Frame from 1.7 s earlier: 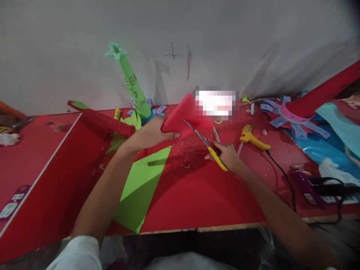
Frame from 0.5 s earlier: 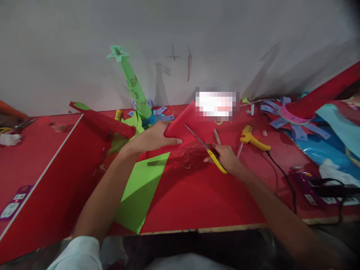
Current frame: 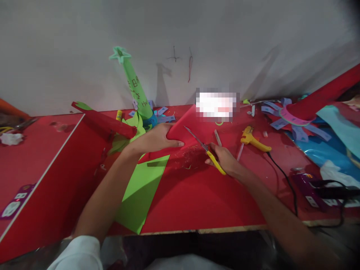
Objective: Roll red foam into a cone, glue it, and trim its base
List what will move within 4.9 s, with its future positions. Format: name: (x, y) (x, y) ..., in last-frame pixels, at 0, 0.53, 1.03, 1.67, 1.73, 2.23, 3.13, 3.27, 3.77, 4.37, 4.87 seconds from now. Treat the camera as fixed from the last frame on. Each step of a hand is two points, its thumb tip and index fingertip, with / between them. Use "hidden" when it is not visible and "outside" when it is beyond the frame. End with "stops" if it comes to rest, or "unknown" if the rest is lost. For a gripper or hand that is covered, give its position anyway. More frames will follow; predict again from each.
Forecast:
red foam cone: (180, 130) (180, 130) (178, 139) (176, 143) (176, 143) (177, 145) (175, 139) (181, 145) (182, 135) (179, 133) (178, 133)
yellow-handled scissors: (206, 150) (206, 149) (205, 148) (206, 149) (206, 149) (205, 149) (211, 146) (211, 146) (214, 143) (210, 144) (208, 145)
left hand: (185, 144)/(187, 134) (187, 138)/(186, 133) (183, 130)/(175, 133) (187, 134)/(181, 136) (187, 135)/(181, 136) (189, 137)/(182, 139) (187, 144)/(181, 124) (186, 154)/(182, 129) (191, 146)/(188, 117) (187, 147)/(187, 116) (187, 146)/(187, 117)
right hand: (201, 160)/(209, 155) (201, 158)/(213, 157) (200, 159)/(210, 155) (199, 159)/(211, 157) (200, 159)/(212, 157) (198, 159)/(212, 157) (203, 153)/(213, 155) (203, 153)/(213, 155) (206, 151)/(213, 153) (203, 151)/(213, 151) (202, 153)/(216, 155)

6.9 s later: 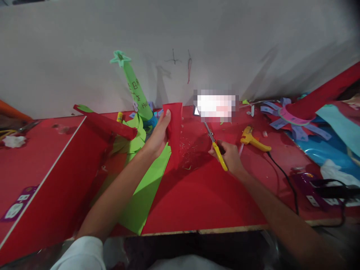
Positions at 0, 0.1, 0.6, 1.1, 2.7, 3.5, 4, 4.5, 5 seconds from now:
red foam cone: (175, 131) (175, 132) (175, 122) (175, 133) (179, 124) (178, 124) (181, 126) stops
left hand: (171, 110)/(177, 110) (173, 111)/(177, 110) (186, 123)/(171, 101) (185, 123)/(179, 115) (193, 134)/(178, 104) (177, 127)/(177, 107) (173, 127)/(180, 106) (179, 130)/(178, 103) (184, 134)/(184, 107)
right hand: (206, 149)/(214, 152) (207, 149)/(214, 152) (205, 150)/(216, 153) (205, 150)/(215, 153) (206, 151)/(207, 155) (202, 152)/(209, 155) (201, 153)/(208, 156) (202, 152)/(211, 155) (205, 152)/(210, 151)

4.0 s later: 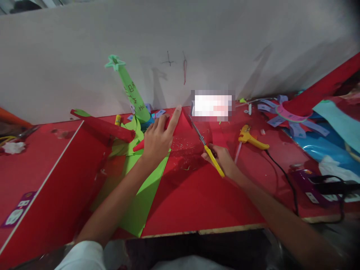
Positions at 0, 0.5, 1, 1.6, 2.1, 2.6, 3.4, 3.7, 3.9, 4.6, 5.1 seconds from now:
red foam cone: (178, 127) (177, 126) (178, 128) (178, 130) (174, 130) (174, 135) (170, 142) (169, 141) (170, 142) (171, 139) (177, 137)
yellow-handled scissors: (205, 145) (206, 144) (206, 144) (208, 144) (214, 139) (212, 140) (206, 148) (207, 147) (207, 147) (211, 142) (211, 141)
left hand: (170, 129)/(176, 108) (176, 131)/(174, 105) (181, 135)/(179, 108) (185, 144)/(182, 116) (188, 137)/(180, 113) (181, 122)/(177, 123) (180, 143)/(183, 138) (179, 141)/(181, 137) (180, 143)/(182, 139) (168, 126)/(183, 136) (184, 137)/(181, 119)
right hand: (198, 153)/(207, 156) (200, 152)/(209, 155) (203, 153)/(208, 151) (201, 150)/(214, 152) (206, 146)/(215, 151) (205, 147)/(216, 152) (201, 157)/(211, 155) (202, 157)/(212, 155) (201, 156)/(213, 155) (204, 150)/(214, 152) (203, 150)/(212, 151)

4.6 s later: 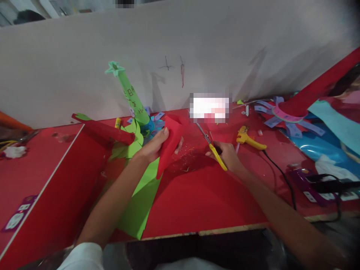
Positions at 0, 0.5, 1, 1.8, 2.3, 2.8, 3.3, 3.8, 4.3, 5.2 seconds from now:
red foam cone: (170, 141) (176, 139) (179, 154) (164, 128) (176, 128) (171, 121) (180, 126) (181, 127) (182, 127) (179, 122)
yellow-handled scissors: (209, 143) (209, 143) (211, 142) (212, 142) (212, 140) (212, 141) (217, 139) (211, 142) (211, 141) (215, 138)
left hand: (166, 128)/(181, 138) (183, 138)/(179, 122) (177, 133)/(186, 124) (173, 140)/(172, 118) (183, 142)/(177, 133) (168, 122)/(175, 126) (179, 137)/(176, 115) (173, 138)/(176, 117) (175, 138)/(176, 117) (180, 134)/(171, 112)
right hand: (202, 152)/(213, 153) (202, 152)/(211, 152) (203, 150)/(213, 152) (203, 150)/(215, 152) (204, 149)/(213, 151) (205, 149)/(213, 152) (211, 147)/(209, 148) (204, 150)/(210, 152) (203, 150)/(213, 154) (208, 146)/(209, 148)

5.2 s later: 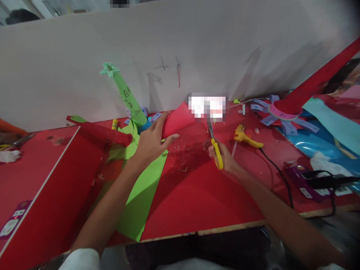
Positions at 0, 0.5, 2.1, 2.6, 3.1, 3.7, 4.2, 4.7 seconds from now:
yellow-handled scissors: (213, 138) (207, 141) stops
left hand: (178, 134)/(168, 113) (173, 132)/(164, 113) (179, 135)/(165, 113) (175, 131)/(164, 119) (178, 134)/(165, 112) (178, 136)/(167, 114) stops

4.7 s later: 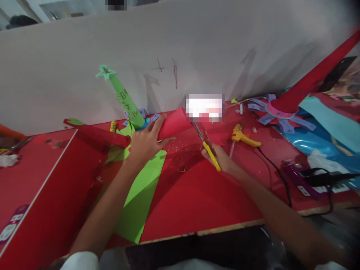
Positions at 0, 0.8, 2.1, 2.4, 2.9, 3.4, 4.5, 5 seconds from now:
red foam cone: (172, 124) (171, 125) (172, 120) (173, 120) (176, 122) (176, 121) (176, 122) (169, 117)
left hand: (174, 137)/(163, 116) (174, 136)/(163, 116) (172, 133)/(162, 114) (172, 132)/(163, 113) (173, 134)/(165, 114) (173, 134)/(164, 113) (174, 134)/(165, 115) (171, 127)/(167, 119)

